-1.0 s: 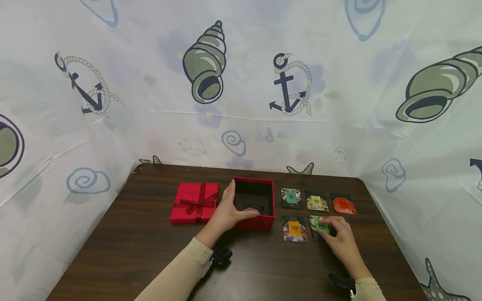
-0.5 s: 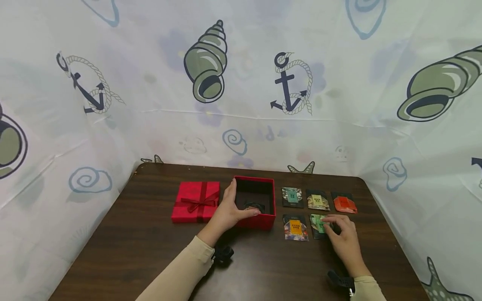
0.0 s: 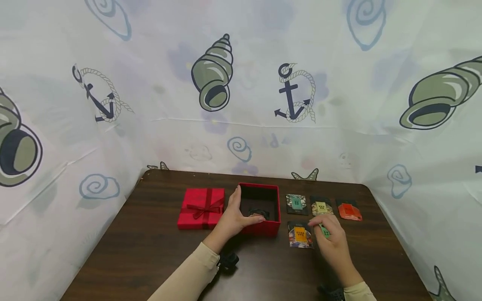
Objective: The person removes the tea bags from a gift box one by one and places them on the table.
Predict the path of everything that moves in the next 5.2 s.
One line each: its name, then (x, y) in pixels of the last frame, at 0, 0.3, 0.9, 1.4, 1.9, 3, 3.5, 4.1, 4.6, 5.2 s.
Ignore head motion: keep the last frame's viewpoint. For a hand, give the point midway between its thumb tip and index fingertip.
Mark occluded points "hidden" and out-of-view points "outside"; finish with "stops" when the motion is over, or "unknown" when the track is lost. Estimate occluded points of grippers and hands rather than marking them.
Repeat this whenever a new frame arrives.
red and black tea bag: (259, 213) (259, 213) (259, 213) hidden hidden hidden (247, 211) (247, 207) (250, 204) (256, 183)
right hand: (305, 224) (290, 210) (265, 202) (252, 206) (247, 207) (241, 217) (235, 212) (232, 210) (238, 200) (251, 182)

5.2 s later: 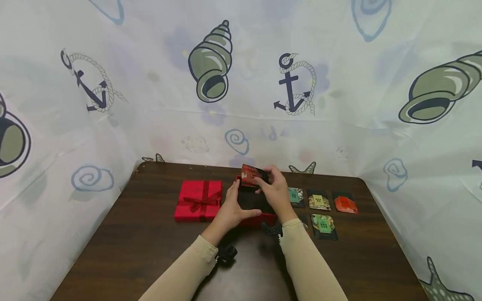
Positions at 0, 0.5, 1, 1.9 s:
red and black tea bag: (255, 176) (279, 192) (333, 201) (358, 224)
right hand: (249, 176) (279, 191) (330, 204) (356, 222)

